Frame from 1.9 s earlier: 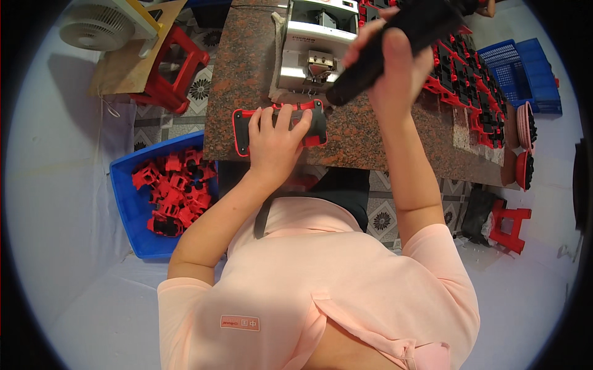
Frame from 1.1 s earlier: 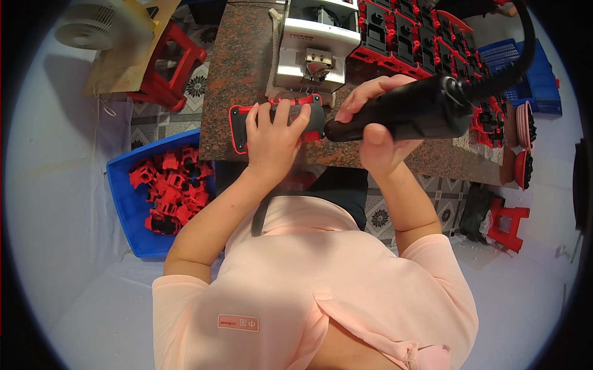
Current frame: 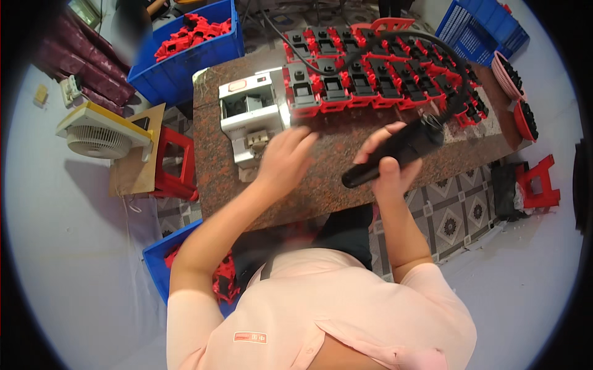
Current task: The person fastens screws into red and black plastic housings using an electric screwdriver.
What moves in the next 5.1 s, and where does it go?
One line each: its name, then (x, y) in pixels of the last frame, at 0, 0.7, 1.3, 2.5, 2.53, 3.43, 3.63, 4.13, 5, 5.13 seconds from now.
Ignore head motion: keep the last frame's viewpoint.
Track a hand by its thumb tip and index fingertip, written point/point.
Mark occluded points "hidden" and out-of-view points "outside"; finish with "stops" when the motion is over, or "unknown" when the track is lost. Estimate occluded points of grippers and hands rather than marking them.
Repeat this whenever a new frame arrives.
black electric screwdriver: (394, 154) (437, 157) (296, 108) (261, 108) (261, 108) (239, 128) (237, 126) (249, 83) (254, 100) (253, 106)
red and black plastic housing: (302, 90) (314, 149) (293, 184) (277, 186) stops
red and black plastic housing: (332, 85) (352, 149) (348, 150) stops
left hand: (305, 157)/(308, 135) (347, 181)/(349, 159) (274, 201)/(283, 189) (298, 197)/(295, 176) (297, 197)/(296, 177) (291, 190)/(296, 180) (291, 192)/(296, 179) stops
right hand: (384, 163)/(386, 124) (438, 167)/(438, 125) (267, 119)/(282, 91) (236, 114)/(250, 99) (237, 114)/(251, 99) (217, 138)/(225, 110) (216, 133)/(225, 104) (223, 89)/(237, 72) (231, 96)/(247, 87) (231, 104)/(246, 94)

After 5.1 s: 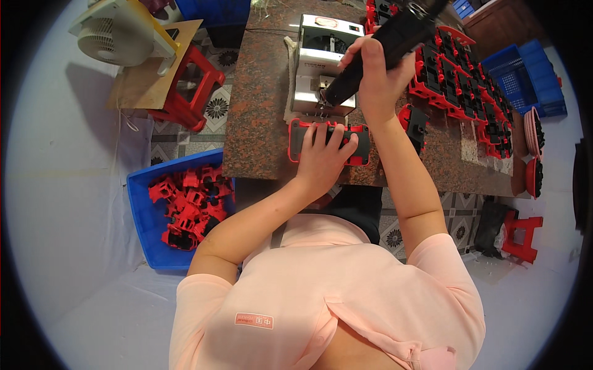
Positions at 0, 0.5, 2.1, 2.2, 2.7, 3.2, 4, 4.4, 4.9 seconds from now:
black electric screwdriver: (380, 52) (344, 67) (351, 101) (345, 105) (312, 104) (371, 59) (394, 80) (392, 80) (396, 24)
red and black plastic housing: (329, 142) (326, 144) (320, 146) (319, 147) (324, 150) (324, 149) (289, 148) stops
left hand: (339, 155)/(353, 137) (343, 151)/(350, 138) (354, 153)/(352, 133) (353, 156)/(352, 136) (340, 157)/(349, 140) (333, 161)/(348, 140) (301, 160)/(315, 135) stops
right hand: (359, 36)/(373, 36) (308, 79)/(325, 46) (332, 116)/(328, 69) (316, 131)/(320, 78) (278, 140)/(287, 82) (348, 51)/(361, 42) (381, 78)/(378, 51) (373, 84)/(376, 48) (371, 15)/(389, 5)

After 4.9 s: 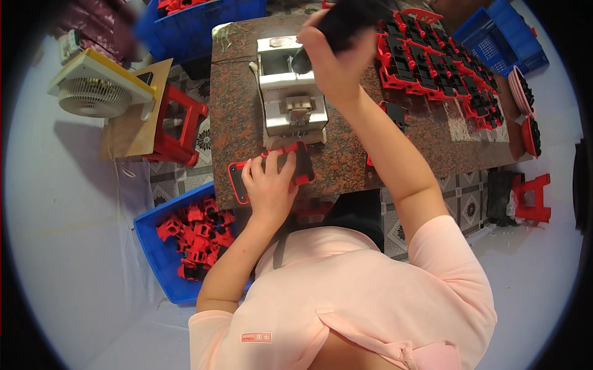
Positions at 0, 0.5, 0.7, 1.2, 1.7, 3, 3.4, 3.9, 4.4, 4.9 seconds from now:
black electric screwdriver: (341, 30) (325, 78) (325, 65) (348, 95) (340, 96) (351, 120) (334, 131) (343, 136) (432, 114) (364, 69)
red and black plastic housing: (271, 172) (273, 171) (273, 171) (275, 170) (274, 171) (263, 166) (263, 168) (250, 178) hidden hidden
red and black plastic housing: (389, 128) (389, 128) (389, 128) (389, 128) (389, 128) (389, 128) (389, 128) (389, 128) (389, 128) (360, 174)
left hand: (291, 182)/(293, 152) (293, 180)/(294, 150) (293, 180)/(294, 149) (291, 177)/(297, 150) (291, 178)/(297, 150) (281, 171)/(281, 142) (281, 171)/(281, 143) (268, 184)/(260, 154) (279, 185)/(275, 160) (341, 183)/(353, 175)
right hand: (312, 29)/(330, 11) (290, 84)/(311, 57) (300, 59)/(312, 48) (318, 112)/(327, 69) (302, 119)/(317, 75) (340, 143)/(329, 84) (299, 165)/(305, 106) (325, 165)/(326, 99) (434, 112)/(431, 74) (339, 70)/(352, 51)

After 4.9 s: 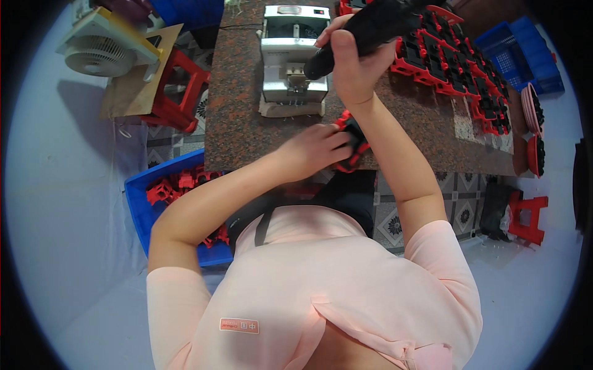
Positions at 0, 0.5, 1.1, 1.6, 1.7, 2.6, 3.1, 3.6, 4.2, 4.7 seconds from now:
black electric screwdriver: (363, 33) (310, 36) (273, 51) (252, 55) (316, 36) (309, 43) (264, 92) (308, 59) (305, 45) (337, 49)
red and black plastic housing: (350, 141) (277, 129) (279, 133) (280, 133) (279, 131) (275, 141) (257, 140) (281, 136) (247, 139) (246, 138)
left hand: (333, 158)/(346, 150) (304, 153)/(316, 123) (314, 134)/(321, 119) (317, 136)/(320, 121) (311, 138)/(325, 121) (307, 147)/(323, 129) (291, 131)/(296, 106) (324, 157)/(332, 131) (277, 151)/(289, 122) (277, 148)/(290, 122)
right hand: (336, 30)/(353, 16) (276, 33)/(301, 18) (237, 66)/(255, 33) (219, 84)/(240, 47) (280, 43)/(292, 18) outside/(308, 3) (225, 138)/(237, 77) (277, 81)/(287, 35) (293, 9)/(307, 11) (301, 43)/(325, 26)

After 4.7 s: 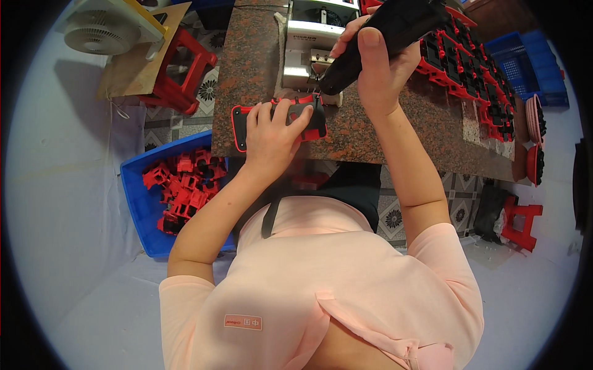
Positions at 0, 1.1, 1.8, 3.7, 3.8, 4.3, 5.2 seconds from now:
black electric screwdriver: (382, 42) (384, 31) (369, 42) (505, 179) (504, 175) (499, 110) (368, 27)
red and black plastic housing: (279, 123) (279, 121) (266, 118) hidden hidden hidden hidden
red and black plastic housing: (430, 51) (430, 51) (430, 51) (447, 49) (447, 49) (415, 110) (336, 128)
red and black plastic housing: (450, 61) (450, 61) (450, 61) (458, 62) (458, 61) (426, 118) (423, 118)
left hand: (292, 136)/(309, 109) (293, 133)/(308, 105) (283, 127)/(293, 98) (432, 78)/(444, 70) (430, 78)/(443, 72) (378, 139)/(401, 131) (337, 143)/(346, 115)
right hand: (346, 29)/(370, 17) (355, 22)/(367, 8) (356, 15)/(352, 8) (500, 172)/(508, 160) (501, 172)/(509, 158) (486, 107)/(491, 73) (340, 12)/(354, 8)

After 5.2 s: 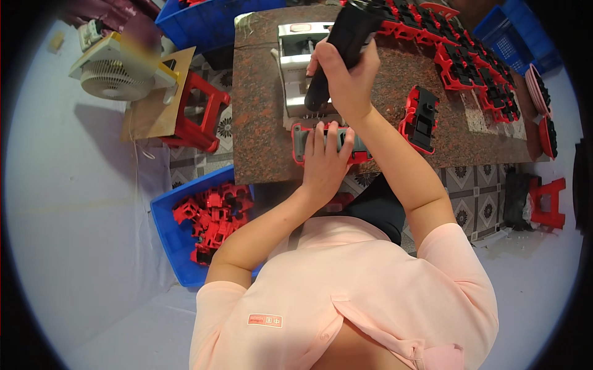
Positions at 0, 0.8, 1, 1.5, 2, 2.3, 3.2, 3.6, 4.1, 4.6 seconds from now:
black electric screwdriver: (341, 51) (308, 68) (343, 55) (329, 54) (330, 87) (308, 106) (330, 54) (363, 66) (370, 56) (342, 7)
red and black plastic housing: (332, 142) (327, 139) (327, 139) (326, 139) (321, 136) (325, 138) (296, 147) (296, 144) (293, 140) (300, 142)
left hand: (348, 159)/(350, 132) (346, 153)/(348, 142) (343, 153)/(350, 133) (343, 154)/(357, 137) (359, 150)/(357, 135) (355, 156)/(359, 136) (310, 164)/(317, 143) stops
right hand: (314, 44)/(326, 37) (266, 98)/(286, 62) (307, 59)/(323, 43) (314, 29)/(326, 28) (300, 111)/(301, 70) (269, 159)/(274, 97) (311, 45)/(325, 36) (330, 67)/(345, 49) (365, 63)/(365, 45) (313, 9)/outside

